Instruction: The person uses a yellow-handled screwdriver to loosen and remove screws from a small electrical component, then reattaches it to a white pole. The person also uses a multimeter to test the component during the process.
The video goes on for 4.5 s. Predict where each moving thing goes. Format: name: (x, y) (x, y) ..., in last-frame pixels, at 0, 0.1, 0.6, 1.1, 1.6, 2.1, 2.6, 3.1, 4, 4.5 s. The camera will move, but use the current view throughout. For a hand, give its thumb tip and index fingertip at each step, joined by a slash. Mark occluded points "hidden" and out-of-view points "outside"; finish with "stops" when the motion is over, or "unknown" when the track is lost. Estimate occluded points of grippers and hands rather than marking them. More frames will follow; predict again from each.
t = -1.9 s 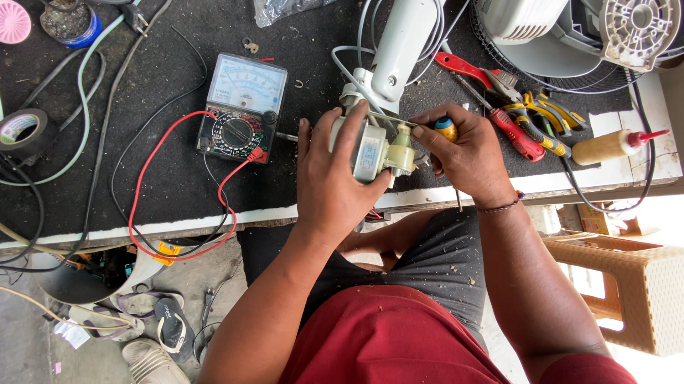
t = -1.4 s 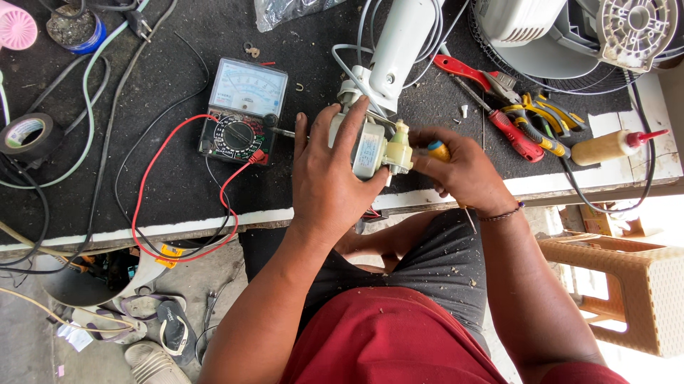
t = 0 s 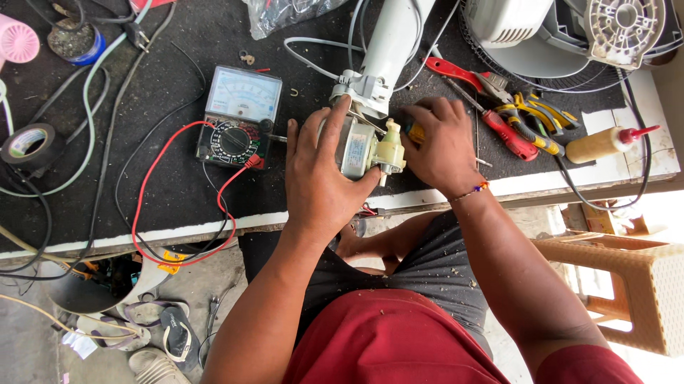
yellow-handled screwdriver: (418, 134) (415, 156) stops
fan motor with cream gearbox: (362, 149) (362, 150) (363, 152) (356, 155) (356, 156) (347, 174) (351, 187) (346, 188) stops
white fan pole with grey cord: (395, 41) (395, 41) (394, 36) (376, 35) (397, 43) (384, 64) (385, 77) (351, 90) (382, 91) (377, 90)
left hand: (375, 169)/(344, 101) (376, 171)/(344, 99) (376, 172)/(347, 106) (373, 169)/(349, 120) (377, 175)/(331, 123) (358, 157)/(309, 94) (359, 138)/(333, 94) (341, 143)/(312, 105) (320, 140)/(335, 103) (316, 138)/(332, 103)
right hand: (403, 135)/(404, 109) (413, 127)/(404, 102) (391, 81)/(383, 86) (385, 71)/(381, 61) (369, 76)/(386, 48) (360, 118)/(355, 73) (370, 135)/(358, 110) (393, 182)/(391, 164) (374, 180)/(376, 160) (375, 183)/(373, 167)

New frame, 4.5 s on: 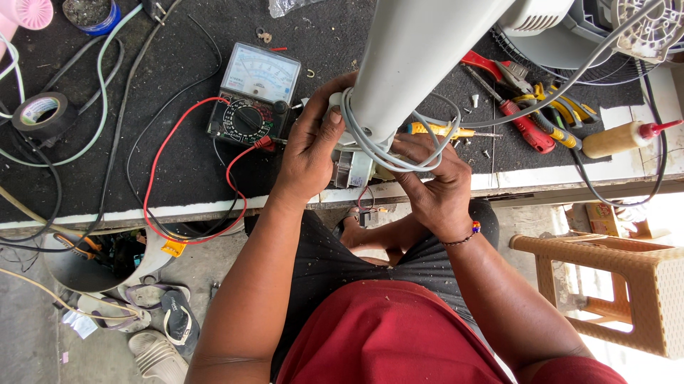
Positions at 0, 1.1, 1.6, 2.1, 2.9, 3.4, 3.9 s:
yellow-handled screwdriver: (446, 131) (446, 131) (446, 131) (446, 131) (458, 128) (503, 87) (490, 107)
fan motor with cream gearbox: (358, 167) (357, 166) (364, 166) (381, 161) stops
white fan pole with grey cord: (415, 53) (406, 51) (444, 63) (419, 64) (388, 63) (374, 65) (374, 64)
left hand: (337, 112)/(354, 78) (332, 109)/(351, 77) (376, 156)/(347, 66) (387, 146)/(342, 68) (383, 137)/(335, 68) (372, 136)/(331, 65) (375, 136)/(329, 68)
right hand: (392, 164)/(391, 148) (385, 163)/(395, 153) (394, 168)/(403, 161) (465, 147)/(467, 142) (444, 140)/(439, 117) (496, 106)/(501, 82) (490, 121)/(496, 101)

